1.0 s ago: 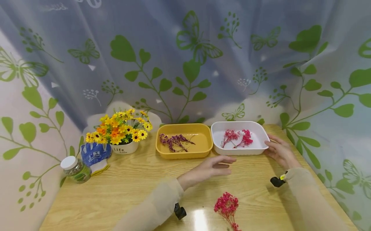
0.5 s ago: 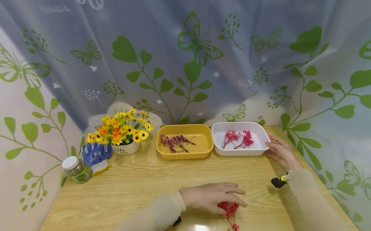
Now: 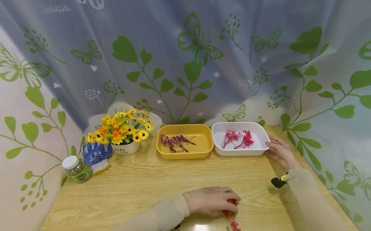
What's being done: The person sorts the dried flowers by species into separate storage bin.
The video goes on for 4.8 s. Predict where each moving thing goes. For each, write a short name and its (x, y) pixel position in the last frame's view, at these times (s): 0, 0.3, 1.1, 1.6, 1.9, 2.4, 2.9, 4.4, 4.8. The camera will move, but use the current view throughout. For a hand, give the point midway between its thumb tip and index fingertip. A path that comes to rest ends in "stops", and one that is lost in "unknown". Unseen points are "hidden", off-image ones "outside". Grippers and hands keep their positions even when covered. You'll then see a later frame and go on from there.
large pink dried flower bunch: (230, 210) (231, 207) (229, 192) (226, 169) (224, 155) (227, 140) (231, 136) (244, 137) (240, 140)
left hand: (230, 209) (230, 204) (231, 190) (226, 163) (222, 147) (220, 131) (226, 128) (237, 131) (239, 155)

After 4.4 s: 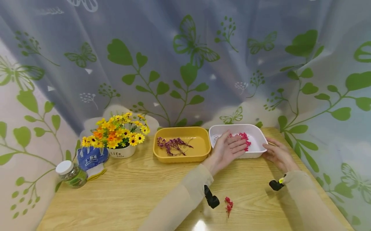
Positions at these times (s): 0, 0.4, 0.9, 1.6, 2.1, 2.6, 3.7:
small pink dried flower sprig: (228, 205) (228, 205) (228, 205) (230, 204) (231, 193) (231, 182) (226, 140)
left hand: (234, 134) (236, 158) (231, 192) (231, 210) (226, 201) (230, 182) (227, 131)

